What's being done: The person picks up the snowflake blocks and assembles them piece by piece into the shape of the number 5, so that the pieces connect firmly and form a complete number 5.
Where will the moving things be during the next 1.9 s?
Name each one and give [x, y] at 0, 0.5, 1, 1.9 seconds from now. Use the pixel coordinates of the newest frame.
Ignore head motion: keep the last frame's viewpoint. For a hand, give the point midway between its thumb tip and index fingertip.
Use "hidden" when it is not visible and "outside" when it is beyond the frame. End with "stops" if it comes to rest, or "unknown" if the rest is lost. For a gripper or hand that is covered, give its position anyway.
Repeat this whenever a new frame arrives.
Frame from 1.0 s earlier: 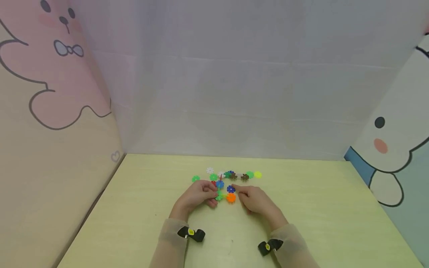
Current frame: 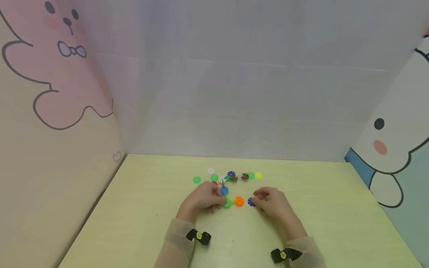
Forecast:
left hand: [223, 201] [238, 196] [237, 199] unknown

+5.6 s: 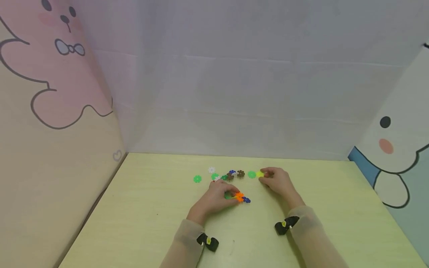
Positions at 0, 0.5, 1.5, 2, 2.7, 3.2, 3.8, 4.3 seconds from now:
yellow snowflake block: [260, 175] [260, 180] [256, 203] [254, 204] [253, 204] [252, 205] stops
right hand: [259, 174] [260, 181] [256, 204] [253, 206] [252, 206] [251, 207] stops

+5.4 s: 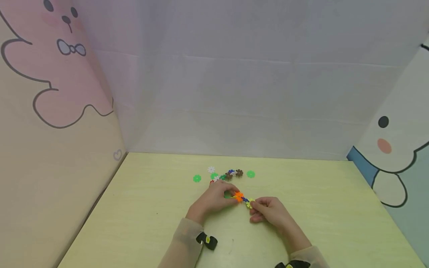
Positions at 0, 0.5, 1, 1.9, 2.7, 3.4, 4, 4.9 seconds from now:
green snowflake block: [251, 174] [251, 174] [251, 174] [255, 181] [262, 202] [261, 207] stops
left hand: [238, 197] [238, 196] [238, 197] [238, 197] [238, 197] [248, 199] [250, 201] [250, 202]
right hand: [249, 206] [254, 198] [254, 174] [255, 182] [262, 202] [261, 207] stops

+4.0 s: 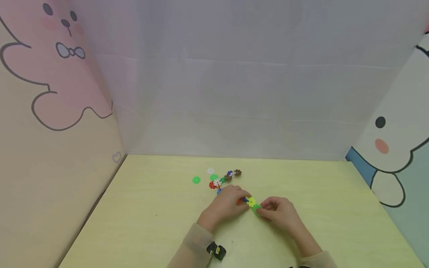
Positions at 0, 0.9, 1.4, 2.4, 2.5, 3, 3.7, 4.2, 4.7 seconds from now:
multicolored snowflake block chain: [240, 200] [240, 202] [239, 202] [240, 205] [241, 205] [245, 207] [254, 208] [250, 205] [252, 197]
dark blue snowflake block: [245, 199] [245, 203] [245, 203] [247, 207] [247, 208] [253, 209] [261, 210] [257, 209] [258, 201]
yellow snowflake block: [251, 202] [251, 203] [251, 203] [253, 209] [253, 210] [258, 215] [268, 214] [263, 213] [261, 206]
green snowflake block: [256, 208] [258, 206] [257, 206] [259, 215] [259, 216] [264, 223] [273, 222] [266, 221] [262, 214]
left hand: [248, 201] [249, 203] [250, 204] [251, 206] [251, 207] [253, 206] [229, 192] [235, 185] [219, 180]
right hand: [257, 210] [258, 209] [258, 210] [257, 212] [257, 210] [259, 215] [268, 213] [263, 212] [262, 207]

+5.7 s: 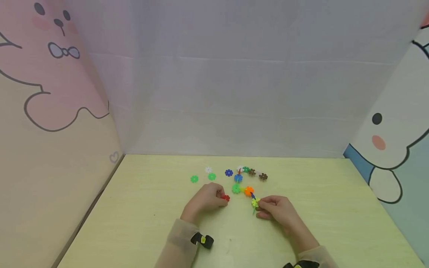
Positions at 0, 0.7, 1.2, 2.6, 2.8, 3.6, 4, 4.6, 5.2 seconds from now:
multicolored snowflake block chain: [249, 191] [250, 188] [251, 186] [249, 186] [250, 187] [255, 187] stops
dark blue snowflake block: [253, 197] [255, 193] [255, 192] [252, 191] [253, 191] [257, 193] [256, 192] [256, 191] [260, 190]
yellow snowflake block: [255, 203] [257, 199] [257, 198] [254, 197] [255, 198] [259, 198] [257, 198] [259, 197] [263, 196]
green snowflake block: [255, 211] [256, 206] [255, 204] [254, 203] [254, 203] [255, 204] [254, 203] [256, 203] [261, 201]
red snowflake block: [226, 198] [250, 211] [252, 210] [252, 209] [252, 211] [251, 210] [251, 209] [253, 208] [258, 207]
left hand: [224, 202] [248, 215] [250, 215] [250, 213] [250, 213] [248, 211] [249, 210] [247, 206] [226, 171]

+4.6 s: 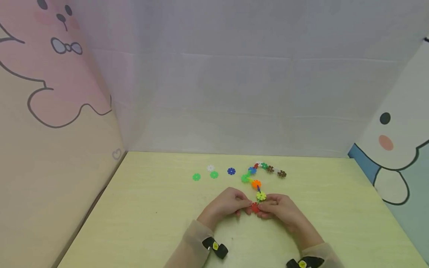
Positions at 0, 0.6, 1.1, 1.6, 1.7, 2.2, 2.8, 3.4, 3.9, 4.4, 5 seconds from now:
dark blue snowflake block: [231, 171] [231, 171] [232, 183] [243, 203] [244, 205] [250, 206] [252, 207] [252, 207] [255, 212] stops
left hand: [249, 205] [229, 170] [230, 184] [239, 205] [242, 207] [248, 210] [249, 212] [249, 213] [252, 218] [252, 211] [214, 178]

